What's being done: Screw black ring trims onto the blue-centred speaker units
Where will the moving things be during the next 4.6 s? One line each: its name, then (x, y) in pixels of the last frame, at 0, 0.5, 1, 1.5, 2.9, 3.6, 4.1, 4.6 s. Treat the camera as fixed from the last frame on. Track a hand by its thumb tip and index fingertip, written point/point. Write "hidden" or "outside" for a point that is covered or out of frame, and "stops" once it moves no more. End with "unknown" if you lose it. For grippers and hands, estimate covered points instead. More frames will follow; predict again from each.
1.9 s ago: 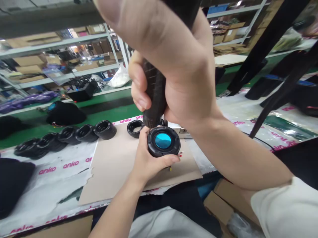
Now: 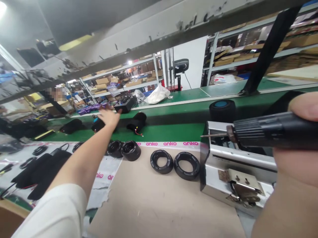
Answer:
black corded electric screwdriver: hidden hidden (164, 139) (154, 152) outside outside outside outside
black speaker with blue centre: (101, 123) (98, 120) (101, 180) (129, 212) (165, 231) (170, 231) (168, 234) (165, 236)
black ring trim: (162, 161) (162, 161) (162, 161) (160, 163) (174, 217) (173, 223) (174, 225) (170, 225)
left hand: (123, 109)/(112, 107) (102, 107)/(88, 109) (114, 209)/(101, 163) outside/(123, 179) outside/(147, 199) outside/(144, 187) outside/(150, 192) outside/(168, 194)

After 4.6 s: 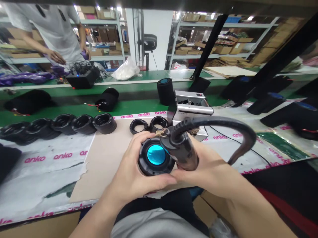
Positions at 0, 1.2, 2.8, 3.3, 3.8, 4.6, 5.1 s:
black corded electric screwdriver: (181, 149) (252, 79) hidden (263, 46) (286, 83) outside hidden
black speaker with blue centre: (156, 157) (174, 157) (171, 153) (172, 153) (170, 153) (174, 152) (172, 158)
black ring trim: (156, 155) (172, 155) (171, 152) (172, 151) (170, 152) (174, 149) (172, 154)
left hand: (175, 179)/(155, 134) (190, 166)/(169, 135) (183, 163)/(168, 134) (186, 163)/(170, 134) (181, 162)/(168, 133) (193, 186)/(168, 132) (194, 176)/(172, 132)
right hand: (165, 173)/(162, 138) (226, 80)/(223, 94) unknown

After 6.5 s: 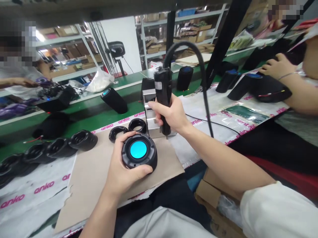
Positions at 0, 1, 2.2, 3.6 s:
black corded electric screwdriver: (163, 99) (173, 74) (118, 85) (233, 117)
black speaker with blue centre: (140, 153) (142, 151) (150, 147) (151, 148)
black ring trim: (139, 151) (142, 149) (150, 146) (151, 147)
right hand: (149, 97)/(159, 102) (147, 81)/(164, 88) unknown

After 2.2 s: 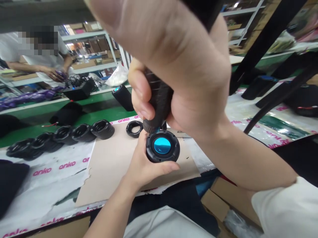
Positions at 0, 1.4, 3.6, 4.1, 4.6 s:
black corded electric screwdriver: (164, 79) (284, 125) hidden hidden (182, 69)
black speaker with blue centre: (162, 147) (163, 148) (142, 95) stops
black speaker with blue centre: (123, 97) (123, 97) hidden (108, 92) (117, 146)
black ring trim: (162, 145) (163, 147) (142, 86) stops
right hand: outside/(112, 13) outside/(290, 106) unknown

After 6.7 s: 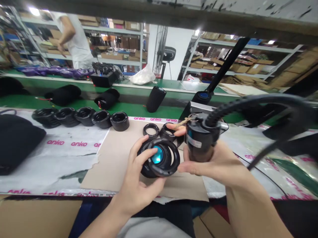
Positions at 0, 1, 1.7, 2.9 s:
black corded electric screwdriver: (201, 138) (184, 156) (182, 151) outside
black ring trim: (163, 157) (159, 160) (158, 160) (154, 157)
left hand: (161, 173)/(156, 150) (166, 180)/(146, 141) (173, 188)/(148, 137) (170, 167)/(154, 139)
right hand: (174, 168)/(173, 140) (162, 182)/(162, 141) (162, 177)/(163, 144) outside/(305, 104)

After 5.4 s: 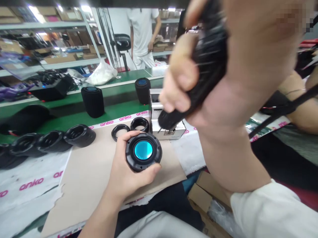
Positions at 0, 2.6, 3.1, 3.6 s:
black corded electric screwdriver: hidden hidden (227, 35) (180, 92)
left hand: (156, 161)/(140, 134) (168, 172)/(148, 168) (159, 162)/(139, 134) (160, 165)/(138, 134)

